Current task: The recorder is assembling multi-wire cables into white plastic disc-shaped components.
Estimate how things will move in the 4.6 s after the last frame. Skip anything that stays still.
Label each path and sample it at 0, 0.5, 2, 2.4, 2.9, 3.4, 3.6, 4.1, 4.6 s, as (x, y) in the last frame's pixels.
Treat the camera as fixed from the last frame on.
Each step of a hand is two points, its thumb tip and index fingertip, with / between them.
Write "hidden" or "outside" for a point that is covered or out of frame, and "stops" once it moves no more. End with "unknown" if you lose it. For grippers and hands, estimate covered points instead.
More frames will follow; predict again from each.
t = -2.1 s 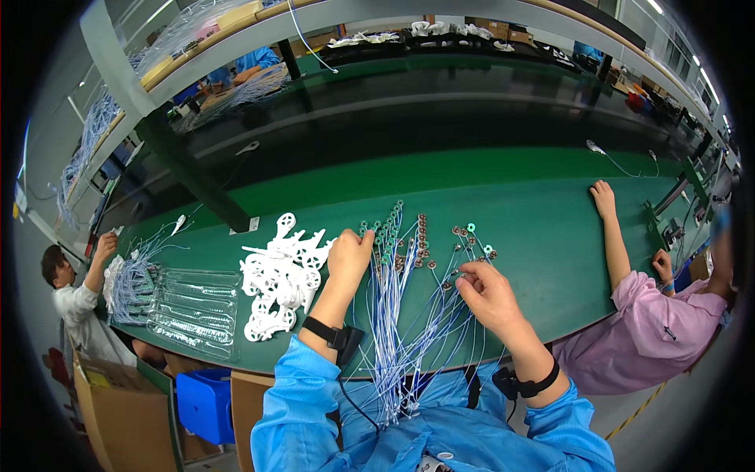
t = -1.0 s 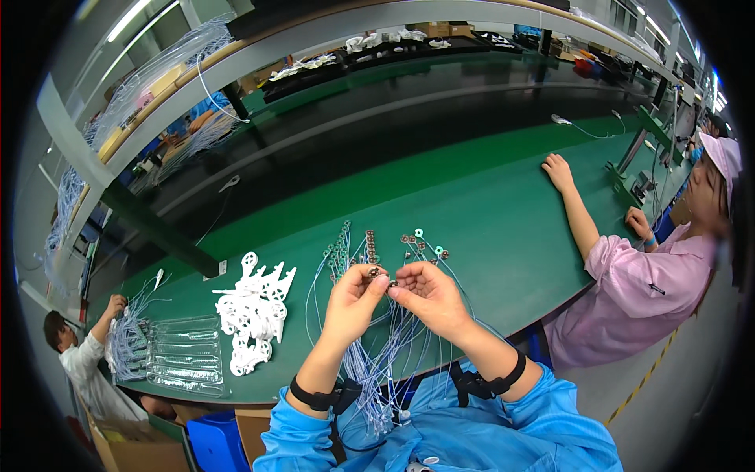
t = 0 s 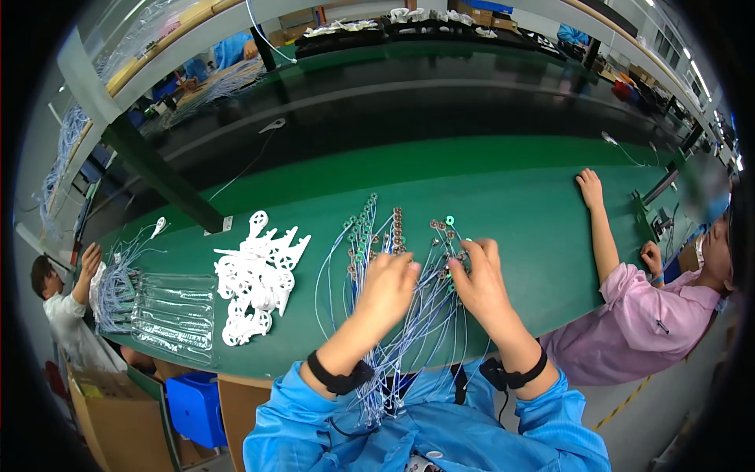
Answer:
bundle of blue-white wires with round circuit boards: (403, 313) (385, 316) (390, 320) (388, 318) (386, 307) (388, 330) (392, 334) (397, 337) (400, 333)
left hand: (410, 267)/(402, 255) (361, 279)/(359, 277) (419, 271)/(418, 270) (414, 254)/(413, 258) (408, 218)/(401, 205) (390, 276)/(382, 261) (398, 283)/(393, 273) (416, 291)/(416, 285) (416, 284)/(426, 276)
right hand: (451, 263)/(458, 249) (396, 251)/(408, 251) (423, 271)/(422, 255) (422, 280)/(425, 251) (422, 263)/(426, 249) (413, 284)/(409, 276) (422, 292)/(414, 284) (423, 304)/(424, 295) (423, 298)/(422, 292)

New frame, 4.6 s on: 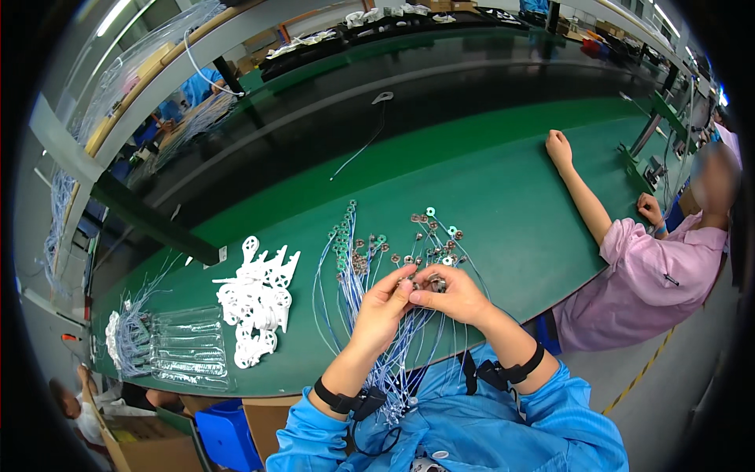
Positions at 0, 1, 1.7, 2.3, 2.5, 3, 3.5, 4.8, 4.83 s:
bundle of blue-white wires with round circuit boards: (399, 330) (389, 333) (398, 331) (388, 319) (383, 316) (388, 323) (399, 330) stops
left hand: (405, 280)/(416, 271) (382, 287)/(377, 277) (400, 284)/(406, 282) (394, 256)/(380, 243) (348, 256)/(334, 253) (386, 274)/(377, 266) (423, 294)/(421, 282) (421, 295)/(412, 270) (421, 294)/(412, 269)
right hand: (415, 293)/(414, 287) (391, 287)/(389, 273) (416, 294)/(413, 286) (453, 270)/(459, 250) (443, 275)/(445, 254) (414, 277)/(412, 257) (430, 274)/(424, 266) (420, 275)/(415, 267) (420, 275)/(415, 266)

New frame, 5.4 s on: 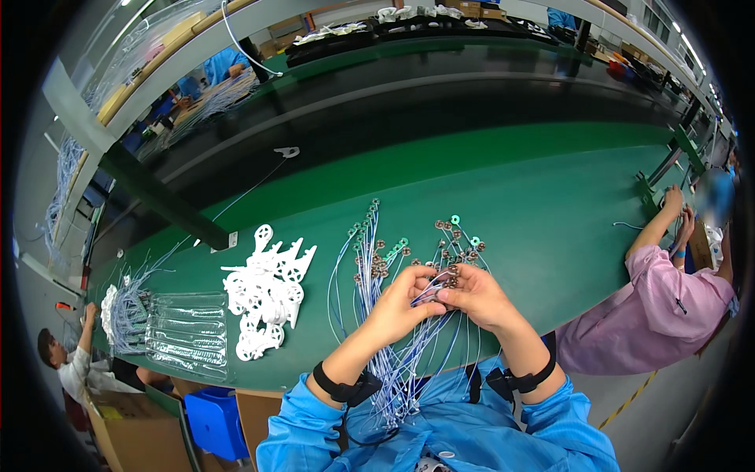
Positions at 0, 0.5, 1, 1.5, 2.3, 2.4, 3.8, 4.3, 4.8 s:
bundle of blue-white wires with round circuit boards: (408, 336) (408, 330) (393, 331) (394, 339) (398, 323) (398, 322) (426, 338) (423, 329) (426, 328)
left hand: (442, 309)/(434, 271) (425, 301)/(419, 260) (375, 292)/(364, 280) (402, 295)/(399, 279) (386, 275)/(379, 264) (375, 268)/(369, 259) (451, 304)/(450, 274) (431, 260)/(433, 253) (432, 262)/(438, 264)
right hand: (441, 291)/(436, 275) (450, 284)/(452, 271) (384, 276)/(385, 263) (410, 291)/(407, 265) (428, 267)/(432, 253) (417, 263)/(422, 251) (445, 284)/(442, 262) (436, 296)/(437, 282) (435, 285)/(436, 275)

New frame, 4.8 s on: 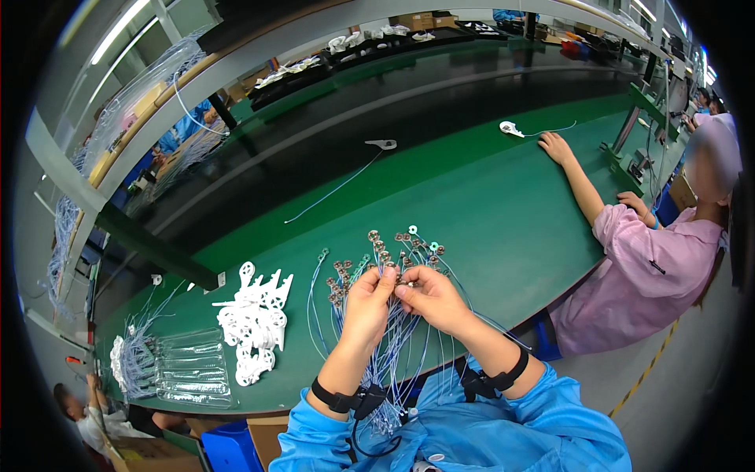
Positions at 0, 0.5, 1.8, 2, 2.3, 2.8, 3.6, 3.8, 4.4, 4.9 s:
bundle of blue-white wires with round circuit boards: (395, 333) (393, 331) (389, 331) (391, 331) (394, 331) (394, 341) (391, 326) (385, 325) (377, 334) (374, 337)
left hand: (390, 272)/(397, 272) (395, 273)/(405, 276) (385, 267)/(394, 267) (387, 267)/(400, 267) (395, 269)/(406, 261) (408, 266)/(417, 268) (379, 255)/(375, 250) (353, 263)/(351, 258) (350, 272)/(352, 259) (354, 269)/(365, 270)
right hand: (397, 291)/(398, 283) (403, 290)/(403, 280) (398, 293)/(398, 287) (400, 291)/(399, 281) (403, 279)/(402, 277) (417, 285)/(416, 283) (421, 279)/(427, 270) (428, 272)/(440, 250) (381, 289)/(384, 278) (375, 296)/(378, 290)

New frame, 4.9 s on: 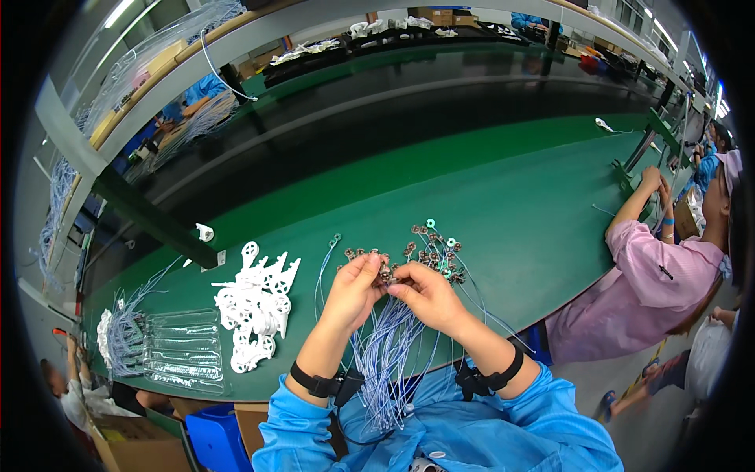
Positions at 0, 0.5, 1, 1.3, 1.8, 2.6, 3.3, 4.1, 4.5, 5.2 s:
left hand: (373, 258)/(383, 260) (383, 261)/(395, 264) (397, 261)/(408, 263) (359, 241)/(362, 241) (349, 277)/(343, 276) (361, 272)/(361, 270) (330, 282)/(328, 272) (401, 272)/(408, 272) (334, 260)/(336, 256) (351, 275)/(351, 269)
right hand: (392, 288)/(393, 282) (398, 288)/(398, 278) (407, 280)/(404, 272) (427, 269)/(435, 252) (370, 287)/(374, 275) (423, 281)/(424, 270) (371, 263)/(378, 253) (412, 291)/(412, 274) (407, 279)/(411, 267) (362, 290)/(365, 282)

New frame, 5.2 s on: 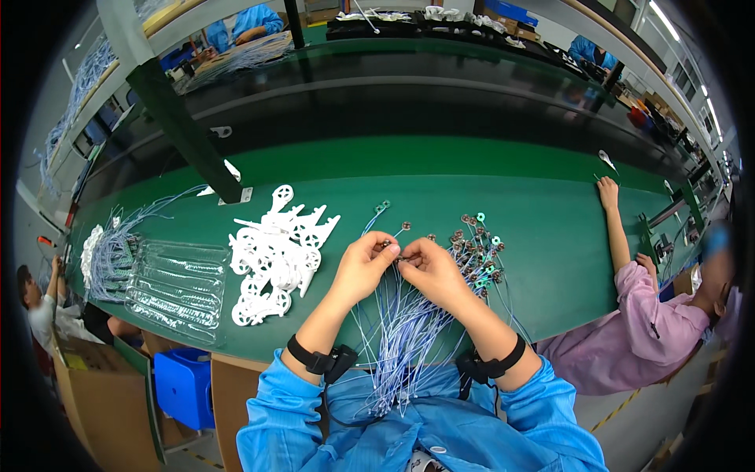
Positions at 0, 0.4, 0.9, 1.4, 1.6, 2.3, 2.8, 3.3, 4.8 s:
bundle of blue-white wires with round circuit boards: (409, 319) (415, 317) (412, 323) (412, 322) (415, 316) (423, 315) (428, 319) (426, 307) (387, 277)
left hand: (395, 247)/(393, 241) (418, 253)/(423, 248) (368, 229)/(367, 226) (403, 259)/(407, 261) (412, 250)/(410, 248) (404, 239)/(410, 215) (420, 254)/(425, 245) (392, 244)/(382, 219) (420, 326)/(408, 290)
right hand: (401, 266)/(405, 258) (420, 268)/(419, 258) (410, 263)/(418, 251) (407, 275)/(412, 267) (430, 280)/(435, 262) (425, 268)/(424, 252) (423, 274)/(425, 266) (479, 259)/(489, 238) (457, 214)/(457, 208)

